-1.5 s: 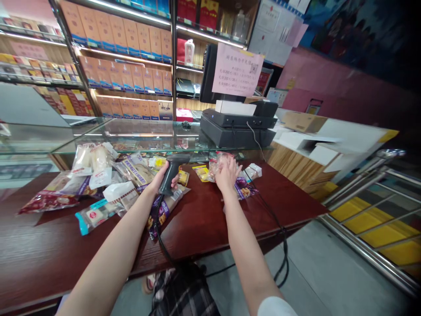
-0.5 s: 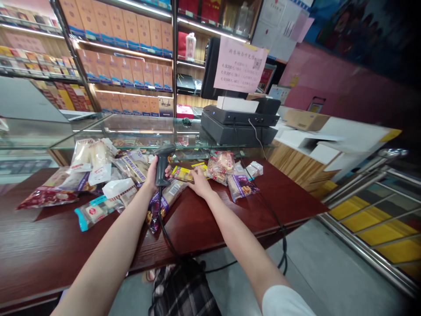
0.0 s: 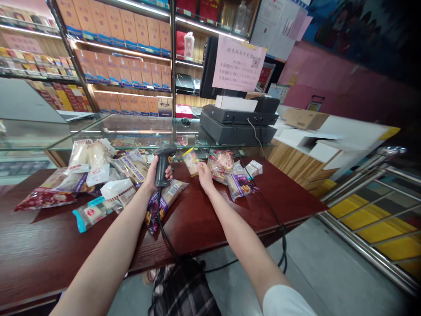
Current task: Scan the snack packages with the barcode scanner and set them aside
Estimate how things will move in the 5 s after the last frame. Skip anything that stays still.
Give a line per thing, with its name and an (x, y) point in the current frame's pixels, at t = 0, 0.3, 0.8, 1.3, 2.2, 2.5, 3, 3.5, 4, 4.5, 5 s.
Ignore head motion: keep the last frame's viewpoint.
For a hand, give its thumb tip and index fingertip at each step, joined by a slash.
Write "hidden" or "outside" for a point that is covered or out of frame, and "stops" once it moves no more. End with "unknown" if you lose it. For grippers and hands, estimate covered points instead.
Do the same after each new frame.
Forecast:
black barcode scanner: (162, 164) (170, 167) (170, 167) (168, 166) (168, 166) (166, 166) (167, 159) (165, 173) (172, 178) stops
small yellow-edged snack packet: (191, 162) (196, 159) (196, 161) (199, 156) (208, 163) stops
purple and clear snack bag: (165, 204) (165, 204) (165, 204) (165, 204) (165, 204) (165, 204) (165, 204) (198, 159) (198, 162) stops
left hand: (158, 155)/(173, 160) (167, 157)/(180, 165) (167, 158)/(179, 168) (165, 156)/(178, 166) (165, 156)/(177, 166) (162, 155)/(175, 165) (162, 150)/(172, 163) (160, 165)/(171, 176) (169, 167)/(178, 182) (173, 169)/(184, 180) (172, 168)/(186, 176)
right hand: (199, 165)/(196, 164) (202, 162)/(200, 162) (199, 166)/(198, 164) (204, 161)/(204, 158) (205, 166)/(208, 162) (193, 171)/(190, 173) (183, 180)/(187, 180) (213, 160)/(218, 161) (207, 161)/(212, 161) stops

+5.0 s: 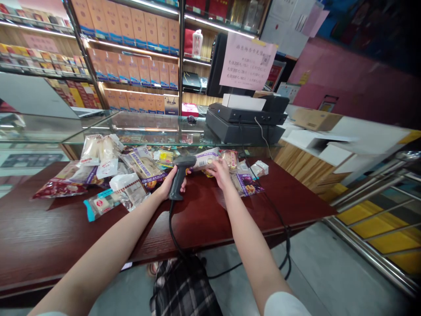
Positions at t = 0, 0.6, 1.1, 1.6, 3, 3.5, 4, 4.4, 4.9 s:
black barcode scanner: (180, 176) (175, 173) (151, 158) (139, 156) (145, 160) (147, 161) (153, 164) (156, 166) (157, 165)
purple and clear snack bag: (204, 160) (233, 155) (230, 156) stops
purple and clear snack bag: (143, 168) (143, 168) (143, 168) (143, 168) (175, 176) (191, 156) stops
left hand: (177, 165)/(191, 174) (172, 162)/(185, 169) (141, 148)/(159, 155) (127, 147)/(146, 153) (134, 149)/(157, 157) (138, 150)/(158, 158) (149, 152)/(163, 163) (153, 155)/(161, 170) (153, 155)/(162, 168)
right hand: (213, 160)/(217, 159) (233, 159)/(251, 150) (226, 162)/(223, 154) (195, 177)/(186, 172) (190, 171)/(188, 172) (203, 162)/(202, 165) stops

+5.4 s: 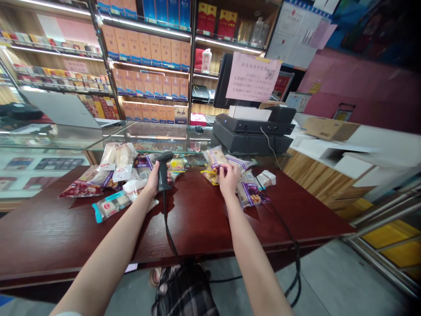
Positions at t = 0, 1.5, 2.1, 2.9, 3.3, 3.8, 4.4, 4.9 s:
black barcode scanner: (163, 170) (162, 173) (157, 170) (169, 176) (170, 177) (169, 175) (160, 174) (156, 171)
small yellow-edged snack packet: (176, 165) (174, 166) (188, 165) (196, 160) (195, 163) (193, 161) (223, 160) (217, 159)
left hand: (159, 160)/(169, 167) (156, 163)/(167, 166) (150, 161)/(161, 166) (169, 166)/(177, 176) (172, 168)/(179, 178) (170, 164)/(178, 173) (164, 159)/(170, 167) (153, 159)/(166, 165)
right hand: (222, 168)/(221, 167) (179, 172)/(180, 165) (193, 166)/(193, 169) (202, 164)/(198, 163) (199, 165)/(196, 164) (199, 163)/(196, 163) (219, 162)/(220, 157) (170, 182)/(175, 169)

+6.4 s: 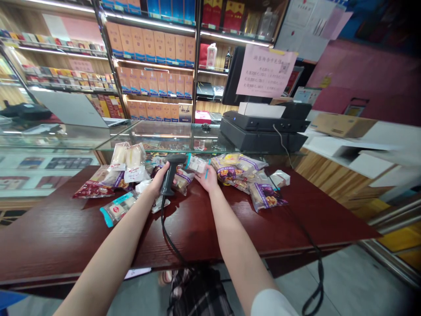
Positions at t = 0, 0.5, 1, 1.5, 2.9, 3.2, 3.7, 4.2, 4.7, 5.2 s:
small teal-edged snack packet: (197, 164) (197, 166) (202, 156) (235, 159) (239, 161) stops
purple and clear snack bag: (182, 180) (182, 180) (182, 180) (182, 180) (196, 161) (193, 164) (192, 164) (192, 163) (192, 162) (233, 146)
left hand: (169, 163)/(179, 170) (172, 164)/(180, 172) (166, 161)/(178, 167) (166, 161)/(175, 168) (160, 159)/(171, 165) (172, 163)/(179, 172) (179, 169)/(182, 178) (179, 169)/(182, 177) (177, 167)/(180, 173) (166, 162)/(175, 169)
right hand: (206, 165)/(197, 163) (205, 165)/(196, 163) (202, 160)/(204, 151) (229, 161)/(234, 152) (197, 168)/(204, 161) (202, 170)/(203, 165) (203, 171)/(203, 166) (203, 171)/(204, 164) (203, 169)/(201, 162) (231, 156)/(235, 149)

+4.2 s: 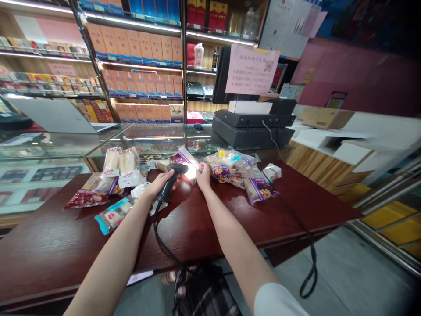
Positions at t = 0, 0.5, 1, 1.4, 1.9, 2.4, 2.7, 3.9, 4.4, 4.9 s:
black barcode scanner: (170, 180) (170, 179) (164, 174) (161, 173) (151, 169) (152, 170) (152, 170) (158, 171) (162, 174) (163, 176)
purple and clear snack bag: (187, 163) (187, 162) (226, 144) (228, 149) stops
white and clear pastry packet: (160, 165) (160, 165) (160, 165) (160, 165) (160, 165) (161, 164) (164, 163) (182, 153) (187, 153) (188, 153)
left hand: (175, 170)/(178, 178) (172, 168)/(176, 174) (161, 164)/(170, 170) (156, 163)/(168, 168) (141, 160)/(157, 161) unknown
right hand: (199, 171)/(199, 164) (198, 168)/(196, 162) (224, 154)/(227, 146) (213, 159)/(213, 148) (180, 183)/(180, 168) (173, 180)/(177, 169) (175, 178)/(181, 167) (195, 161)/(187, 162) (199, 162)/(191, 163) (202, 162)/(194, 164)

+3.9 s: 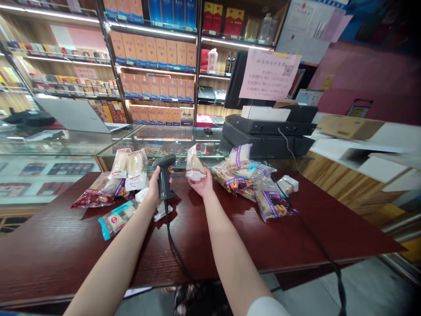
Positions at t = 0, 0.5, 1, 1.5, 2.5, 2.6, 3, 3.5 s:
black barcode scanner: (164, 176) (168, 179) (169, 182) (171, 184) (168, 179) (168, 179) (167, 177) (165, 177)
left hand: (159, 167)/(171, 169) (164, 168)/(176, 171) (167, 170)/(179, 174) (169, 172)/(182, 177) (163, 169)/(178, 171) (163, 169)/(177, 171) (162, 167)/(176, 169) (160, 166)/(174, 169)
right hand: (203, 167)/(195, 168) (207, 168)/(199, 169) (210, 169)/(202, 170) (211, 169)/(203, 168) (210, 169)/(204, 170) (210, 169)/(203, 170) (210, 169)/(203, 169) (199, 171)/(201, 167)

